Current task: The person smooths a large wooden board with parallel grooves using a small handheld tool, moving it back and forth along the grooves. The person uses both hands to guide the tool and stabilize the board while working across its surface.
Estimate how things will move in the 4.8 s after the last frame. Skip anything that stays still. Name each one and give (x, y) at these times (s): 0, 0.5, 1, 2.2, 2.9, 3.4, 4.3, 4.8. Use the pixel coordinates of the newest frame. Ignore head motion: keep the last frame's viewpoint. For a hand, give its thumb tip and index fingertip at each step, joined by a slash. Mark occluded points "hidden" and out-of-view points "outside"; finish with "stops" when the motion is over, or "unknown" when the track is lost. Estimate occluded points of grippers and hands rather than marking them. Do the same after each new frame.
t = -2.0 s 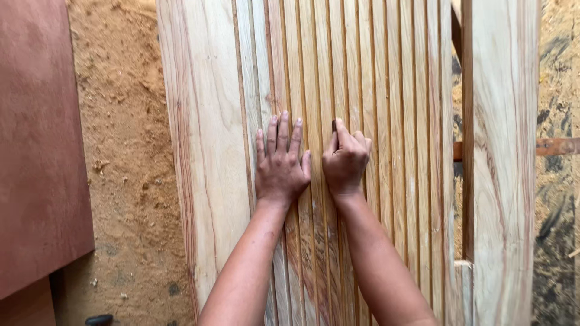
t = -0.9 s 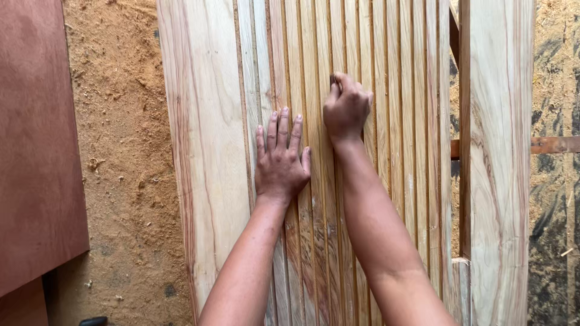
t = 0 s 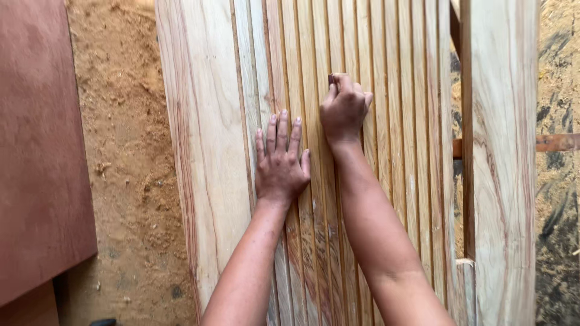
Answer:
small folded brown sandpaper strip: (331, 81) (332, 94) (333, 90) (335, 99) (333, 95) (329, 82) hidden hidden
left hand: (306, 152)/(296, 120) (305, 151)/(296, 119) (305, 151)/(295, 118) (309, 149)/(298, 117) (306, 156)/(295, 126) (333, 87)/(322, 76) (324, 4)/(325, 6) outside
right hand: (337, 87)/(332, 84) (336, 99)/(335, 90) (338, 92)/(339, 83) (338, 102)/(335, 97) (397, 141)/(435, 120) (394, 151)/(422, 127) (396, 149)/(425, 126) (396, 146)/(425, 123)

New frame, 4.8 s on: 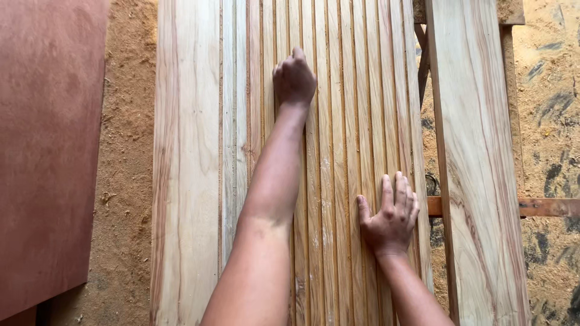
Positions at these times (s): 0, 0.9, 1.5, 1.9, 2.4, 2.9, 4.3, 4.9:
small folded brown sandpaper strip: hidden (308, 147) (306, 161) (304, 161) (301, 160) (299, 160) (314, 88) (311, 125)
left hand: (291, 56)/(300, 60) (301, 150)/(304, 149) (302, 166)/(302, 161) (292, 109)/(296, 105) (291, 107)/(294, 96) (298, 155)/(290, 150) (277, 132)/(252, 105) (276, 131)/(252, 102)
right hand: (361, 192)/(387, 174) (363, 190)/(388, 172) (363, 187)/(388, 169) (359, 186)/(385, 166) (357, 184)/(382, 165) (357, 184)/(382, 164) (315, 94)/(313, 96) (313, 119)/(309, 122)

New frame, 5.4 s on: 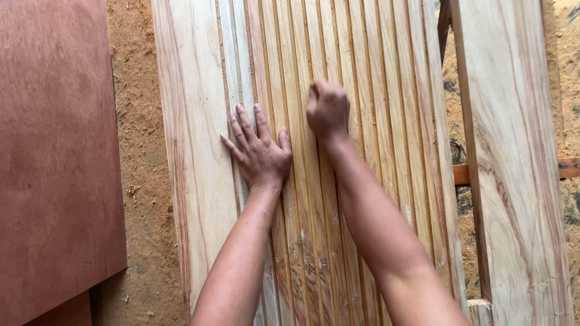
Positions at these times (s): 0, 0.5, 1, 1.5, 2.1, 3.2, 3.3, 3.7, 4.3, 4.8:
small folded brown sandpaper strip: (313, 88) (310, 64) hidden hidden (325, 207) (347, 237) (341, 185) (340, 209) (342, 182) (349, 188)
left hand: (280, 131)/(251, 107) (282, 134)/(254, 110) (281, 130)/(254, 106) (281, 128)/(253, 104) (283, 132)/(256, 108) (285, 131)/(259, 111) (284, 133)/(259, 112) (283, 131)/(259, 109) (291, 131)/(266, 109) (297, 123)/(268, 101)
right hand: (315, 90)/(311, 95) (311, 67)/(307, 74) (316, 112)/(313, 116) (316, 90)/(315, 98) (326, 203)/(324, 203) (351, 240)/(349, 238) (347, 188)/(342, 197) (342, 206)/(341, 205) (346, 185)/(340, 195) (350, 190)/(349, 189)

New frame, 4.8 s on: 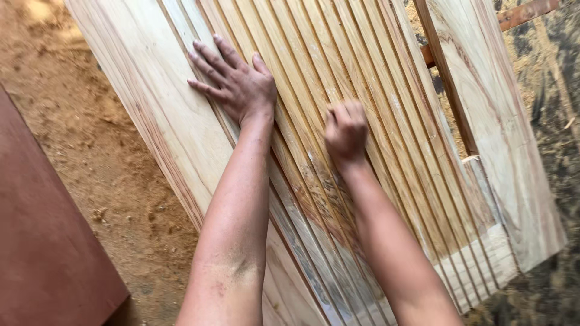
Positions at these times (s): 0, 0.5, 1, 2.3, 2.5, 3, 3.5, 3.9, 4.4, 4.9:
small folded brown sandpaper strip: (330, 109) (335, 130) (369, 160) (341, 51) (356, 84) (357, 90) (360, 86) (347, 71) (321, 16) hidden
left hand: (252, 51)/(209, 34) (246, 60)/(204, 43) (286, 89)/(250, 59) outside outside outside outside stops
right hand: (331, 110)/(331, 110) (338, 130)/(335, 132) (369, 162)/(369, 159) (341, 60)/(341, 61) (354, 90)/(353, 91) (355, 95)/(353, 95) (359, 97)/(358, 99) (347, 75)/(346, 74) (323, 19)/(317, 25) (322, 31)/(322, 36)

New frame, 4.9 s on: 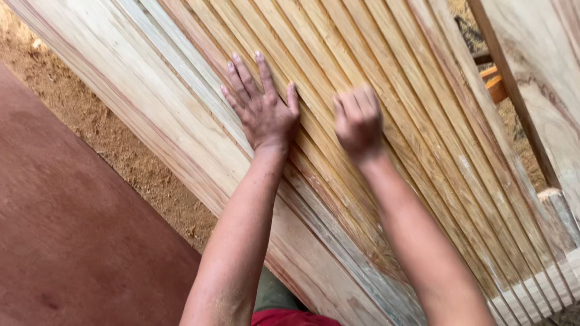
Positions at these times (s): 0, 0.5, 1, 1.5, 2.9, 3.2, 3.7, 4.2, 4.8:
small folded brown sandpaper strip: hidden hidden hidden (377, 150) (372, 157) (372, 148) (372, 148) (370, 159) hidden
left hand: (293, 82)/(254, 53) (291, 83)/(254, 54) (293, 82)/(257, 53) (294, 80)/(258, 52) (291, 84)/(255, 55) (294, 87)/(257, 59) (289, 102)/(258, 70) (360, 156)/(374, 150) (337, 139)/(352, 141)
right hand: (339, 99)/(340, 104) (346, 104)/(343, 104) (361, 124)/(357, 124) (376, 148)/(382, 155) (372, 148)/(373, 157) (398, 146)/(404, 142) (392, 181)/(423, 177) (391, 177)/(419, 175) (379, 178)/(403, 179)

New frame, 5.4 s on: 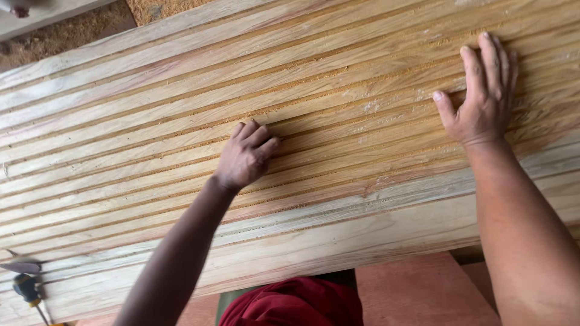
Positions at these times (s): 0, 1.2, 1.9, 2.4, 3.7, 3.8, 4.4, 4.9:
small folded brown sandpaper strip: hidden hidden hidden hidden (259, 138) (297, 130) (307, 126) (312, 114)
left hand: (267, 151)/(277, 141) (354, 119)/(364, 105) (353, 117)/(368, 97) (374, 114)/(389, 94) (177, 182)/(156, 196) (173, 181)/(152, 195) (177, 181)/(157, 195) (179, 182)/(159, 195)
right hand: (434, 84)/(467, 45) (422, 84)/(454, 47) (432, 82)/(460, 41) (435, 87)/(465, 47) (272, 138)/(274, 135) (298, 126)/(303, 126) (302, 119)/(307, 120) (319, 112)/(320, 112)

